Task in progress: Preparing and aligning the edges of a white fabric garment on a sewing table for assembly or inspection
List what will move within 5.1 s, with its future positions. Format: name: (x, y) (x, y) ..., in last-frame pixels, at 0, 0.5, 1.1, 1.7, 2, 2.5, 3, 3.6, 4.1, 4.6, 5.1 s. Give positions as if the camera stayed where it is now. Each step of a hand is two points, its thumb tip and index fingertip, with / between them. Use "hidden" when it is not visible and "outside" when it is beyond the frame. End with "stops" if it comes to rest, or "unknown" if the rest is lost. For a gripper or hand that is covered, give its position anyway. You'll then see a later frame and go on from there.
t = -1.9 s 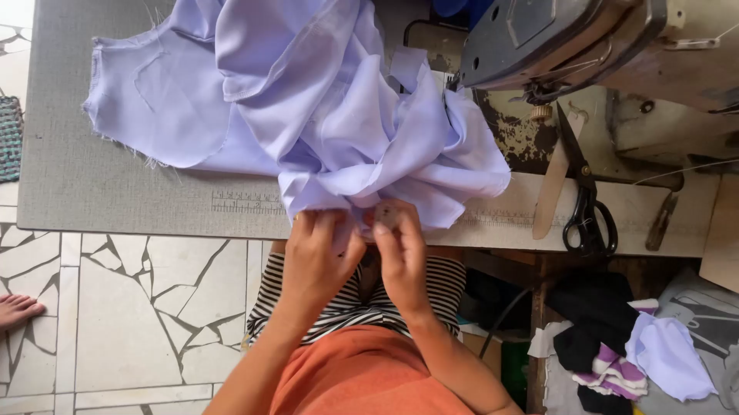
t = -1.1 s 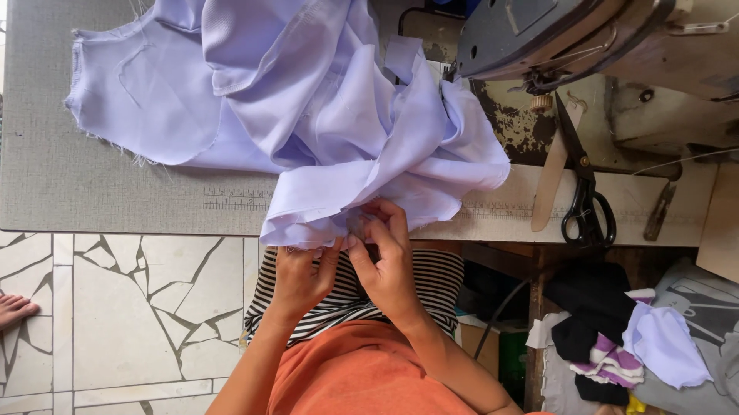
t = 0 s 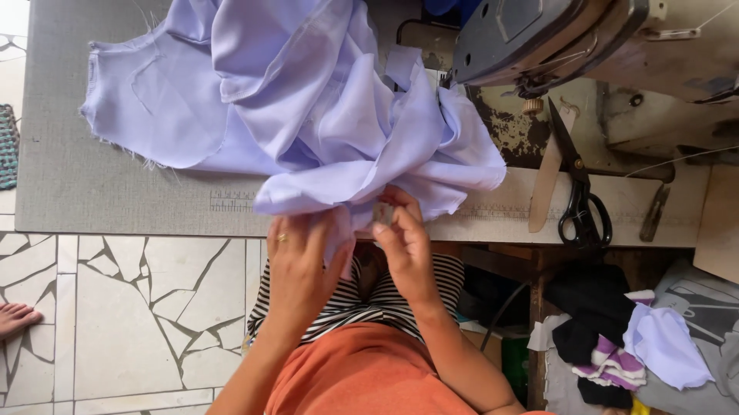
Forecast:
small razor blade: (382, 213) (400, 208) (409, 199) (381, 219) (368, 227) (358, 235) (346, 240) (405, 210) (386, 220) (366, 225) (356, 229)
left hand: (349, 243)/(332, 213) (302, 221)/(312, 203) (340, 229)/(330, 239) (348, 226)/(341, 234) (336, 238)/(336, 246) (300, 253)/(303, 260) (279, 250)/(275, 252) (313, 232)/(317, 240) (361, 228)/(332, 240) (341, 241)/(328, 254) (314, 232)/(322, 236)
right hand: (378, 225)/(383, 238) (391, 217)/(380, 214) (404, 207)/(414, 225) (375, 225)/(380, 236) (363, 234)/(372, 242) (355, 244)/(363, 251) (342, 251)/(350, 257) (393, 218)/(406, 240) (387, 221)/(377, 237) (366, 226)/(375, 244) (353, 238)/(362, 246)

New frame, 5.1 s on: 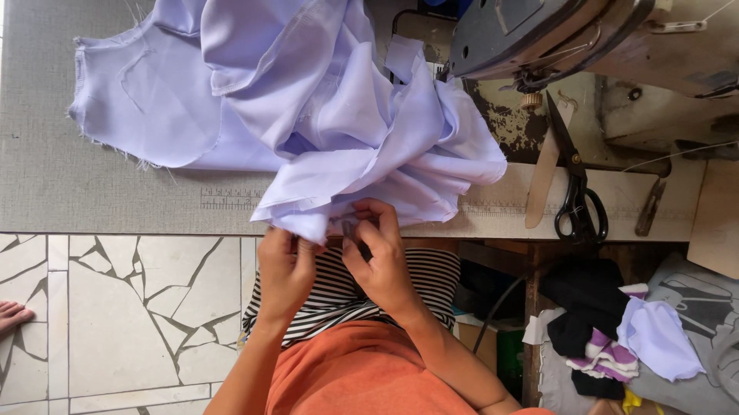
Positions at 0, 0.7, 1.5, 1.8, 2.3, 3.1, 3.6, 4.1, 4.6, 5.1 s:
small razor blade: (349, 228) (340, 231) (376, 215) (359, 223) (331, 234) (318, 238) (343, 242) (333, 228) (369, 238) (337, 232)
left hand: (306, 232)/(314, 236) (290, 229)/(300, 232) (345, 240)/(311, 225) (322, 227)/(314, 222) (299, 238)/(301, 240) (272, 238)/(278, 244) (283, 230)/(291, 227) (284, 236)/(284, 236) (306, 229)/(301, 229) (301, 228)/(299, 224)
right hand: (346, 237)/(356, 245) (337, 241)/(347, 251) (372, 223)/(373, 234) (357, 245)/(347, 253) (328, 247)/(340, 256) (311, 249)/(329, 256) (343, 253)/(348, 262) (329, 233)/(333, 246) (361, 244)/(355, 252) (338, 235)/(339, 249)

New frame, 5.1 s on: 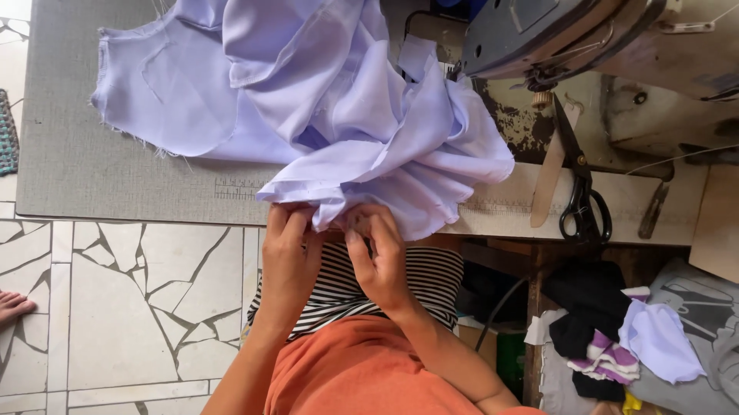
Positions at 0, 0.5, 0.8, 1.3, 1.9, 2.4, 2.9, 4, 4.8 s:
small razor blade: (352, 222) (337, 229) (334, 229) (329, 230) (322, 231) (373, 215) (354, 222) (342, 240) (339, 240)
left hand: (315, 220)/(313, 216) (316, 222)/(314, 222) (314, 221)/(314, 227) (303, 224)/(305, 228) (285, 225)/(291, 229) (293, 219)/(300, 217) (301, 230)/(297, 225) (300, 232)/(302, 243) (321, 237)/(323, 248)
right hand: (354, 225)/(353, 239) (332, 234)/(343, 239) (326, 234)/(333, 236) (322, 236)/(328, 235) (317, 240)/(328, 242) (364, 221)/(364, 230) (349, 227)/(352, 241) (338, 243)/(343, 249) (337, 243)/(342, 249)

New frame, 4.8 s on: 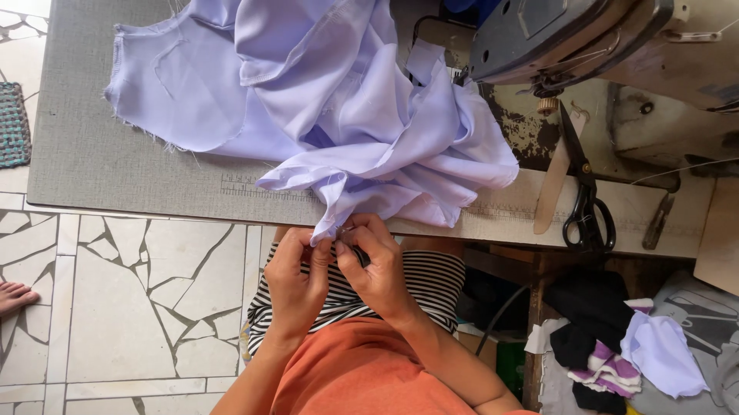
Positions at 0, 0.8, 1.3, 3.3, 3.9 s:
lavender-white fabric garment: (341, 113) (344, 114) (344, 114) (282, 121) (320, 105)
small razor blade: (342, 237) (364, 245) (348, 247) (583, 169) (583, 169)
left hand: (324, 234)/(325, 246) (308, 243)/(315, 254) (309, 250)/(316, 259) outside (434, 165)/(446, 161)
right hand: (339, 241)/(345, 247) (356, 250)/(363, 259) (341, 252)/(351, 258) (521, 350)/(517, 347) (458, 249)/(498, 186)

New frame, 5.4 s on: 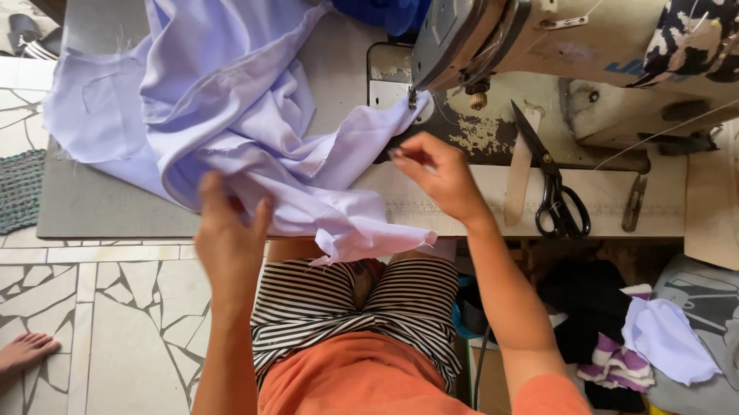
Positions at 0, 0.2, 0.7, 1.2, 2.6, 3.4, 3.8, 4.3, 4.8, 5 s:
lavender-white fabric garment: (237, 127) (231, 135) (249, 110) (291, 139) (261, 140) (274, 146) (303, 142) (303, 155) (287, 154) (287, 152)
small razor blade: (396, 152) (333, 139) hidden hidden hidden (366, 172) (389, 184) (343, 215) (308, 226) (309, 224)
left hand: (267, 207)/(216, 180) (203, 217)/(184, 185) outside (163, 162)/(166, 188) (137, 173)/(114, 149) (167, 156)/(159, 152) (339, 248)/(333, 233) (328, 240)/(324, 239) (311, 241)/(313, 243) (309, 244)/(309, 248)
right hand: (393, 162)/(395, 154) (334, 146)/(335, 139) (393, 155)/(396, 148) (443, 194)/(445, 188) (309, 195)/(302, 188) (362, 170)/(361, 170) (385, 189)/(381, 198) (336, 223)/(330, 229) (310, 233)/(320, 236) (314, 230)/(321, 237)

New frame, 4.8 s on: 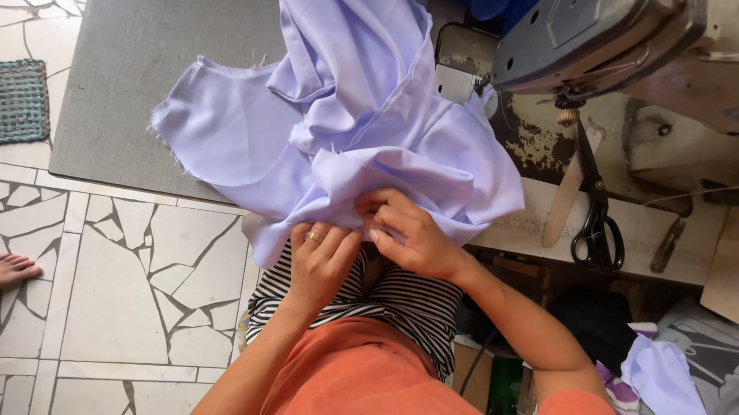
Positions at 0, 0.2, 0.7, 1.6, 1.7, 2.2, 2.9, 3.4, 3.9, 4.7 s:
small razor blade: (372, 227) (371, 225) (369, 231) (376, 226) (376, 227) (375, 224) (367, 244) (363, 243) (360, 246) (394, 237)
left hand: (359, 236)/(360, 238) (357, 239)/(355, 242) (355, 242)/(350, 250) (366, 242)/(369, 242) (364, 245)/(368, 243) (367, 239)/(370, 239) (356, 252)/(358, 254) (356, 251)/(359, 255) (353, 253)/(357, 258) (358, 244)/(359, 246)
right hand: (367, 232)/(373, 234) (369, 227)/(372, 234) (365, 236)/(378, 242) (371, 231)/(380, 243) (371, 231)/(380, 243) (371, 229)/(380, 240) (364, 246)/(375, 252) (361, 246)/(370, 251) (360, 251)/(367, 254) (389, 241)/(389, 257)

